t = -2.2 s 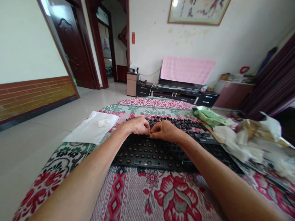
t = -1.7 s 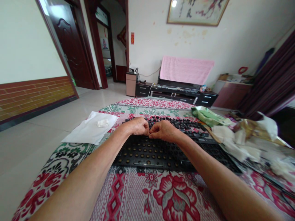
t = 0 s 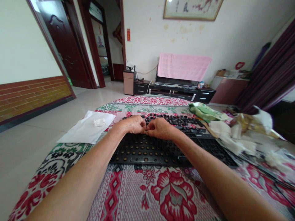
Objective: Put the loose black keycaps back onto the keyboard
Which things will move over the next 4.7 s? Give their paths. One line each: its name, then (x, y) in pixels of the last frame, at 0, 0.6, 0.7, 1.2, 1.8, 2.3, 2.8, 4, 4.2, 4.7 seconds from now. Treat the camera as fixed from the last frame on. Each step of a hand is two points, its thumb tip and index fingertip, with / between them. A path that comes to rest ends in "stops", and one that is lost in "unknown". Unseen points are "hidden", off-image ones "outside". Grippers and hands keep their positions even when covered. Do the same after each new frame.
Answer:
left hand: (145, 133)/(144, 132) (141, 134)/(143, 130) (142, 137)/(143, 131) (143, 138)/(141, 134) (142, 135)/(143, 133) (145, 134)/(144, 133) (141, 136)/(144, 134) (138, 139)/(144, 137) (138, 134)/(145, 135) (137, 133)/(145, 133)

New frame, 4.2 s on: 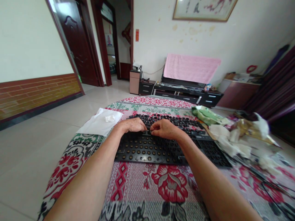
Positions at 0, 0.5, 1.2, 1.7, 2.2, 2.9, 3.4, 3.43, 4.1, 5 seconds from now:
left hand: (143, 131)/(149, 132) (142, 130)/(149, 131) (149, 134)/(149, 133) (148, 134)/(150, 133) (150, 133)/(150, 133) (151, 132)/(150, 132) (149, 134)/(150, 133) (148, 134)/(150, 133) (141, 132)/(147, 131) (142, 134)/(147, 133)

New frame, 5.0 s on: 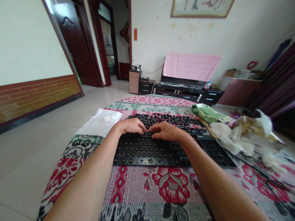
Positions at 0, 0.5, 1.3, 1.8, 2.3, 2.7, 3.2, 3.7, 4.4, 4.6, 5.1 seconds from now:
left hand: (142, 134)/(147, 133) (142, 125)/(145, 125) (136, 120)/(138, 119) (133, 119)/(135, 119) (138, 124)/(140, 125) (139, 129)/(142, 130) (142, 134)/(143, 132) (140, 137)/(144, 135) (140, 133)/(143, 132) stops
right hand: (154, 137)/(147, 134) (153, 135)/(149, 135) (153, 135)/(149, 132) (156, 137)/(150, 132) (152, 136)/(149, 132) (153, 135)/(149, 132) (153, 135)/(149, 132) (153, 135)/(149, 133) (153, 135)/(149, 133) (154, 134)/(150, 133) (162, 135)/(157, 133)

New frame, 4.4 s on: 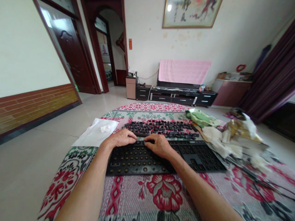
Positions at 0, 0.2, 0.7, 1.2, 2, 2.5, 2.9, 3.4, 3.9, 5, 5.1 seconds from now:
left hand: (135, 141)/(138, 140) (133, 140)/(137, 140) (134, 141)/(137, 140) (134, 141)/(137, 141) (134, 141)/(137, 141) (134, 141)/(137, 141) (135, 138)/(137, 140) (134, 123)/(135, 124) (126, 120)/(127, 122) (130, 123)/(133, 125) (131, 124)/(133, 125)
right hand: (147, 143)/(144, 141) (148, 142)/(145, 141) (156, 142)/(151, 141) (157, 142)/(152, 140) (157, 144)/(152, 141) (157, 144)/(153, 141) (157, 145)/(153, 140) (158, 122)/(155, 123) (151, 120)/(151, 118) (154, 121)/(153, 121) (154, 122)/(152, 122)

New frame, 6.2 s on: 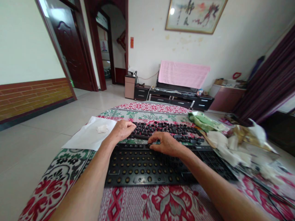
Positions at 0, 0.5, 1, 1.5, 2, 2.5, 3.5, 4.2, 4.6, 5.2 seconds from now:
left hand: (135, 127)/(136, 128) (135, 127)/(136, 129) (135, 127)/(137, 129) (136, 128)/(137, 129) (136, 127)/(137, 129) (136, 128)/(138, 130) (137, 132)/(138, 133) (137, 135)/(138, 136) (129, 125)/(129, 126) (125, 124)/(128, 122)
right hand: (152, 146)/(150, 145) (151, 148)/(148, 146) (150, 148)/(147, 145) (149, 144)/(147, 146) (149, 145)/(148, 147) (150, 144)/(149, 146) (164, 149)/(158, 145) stops

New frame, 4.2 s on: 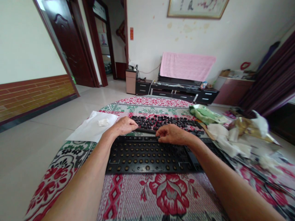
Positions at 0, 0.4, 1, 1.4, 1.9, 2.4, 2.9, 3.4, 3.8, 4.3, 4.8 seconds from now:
left hand: (136, 127)/(138, 129) (128, 119)/(129, 120) (125, 118)/(127, 116) (125, 117)/(127, 115) (125, 118)/(129, 115) (127, 119)/(131, 117) (129, 121)/(133, 121) (129, 134)/(129, 135) (129, 137)/(129, 137) (129, 140)/(129, 138) (133, 142)/(130, 139)

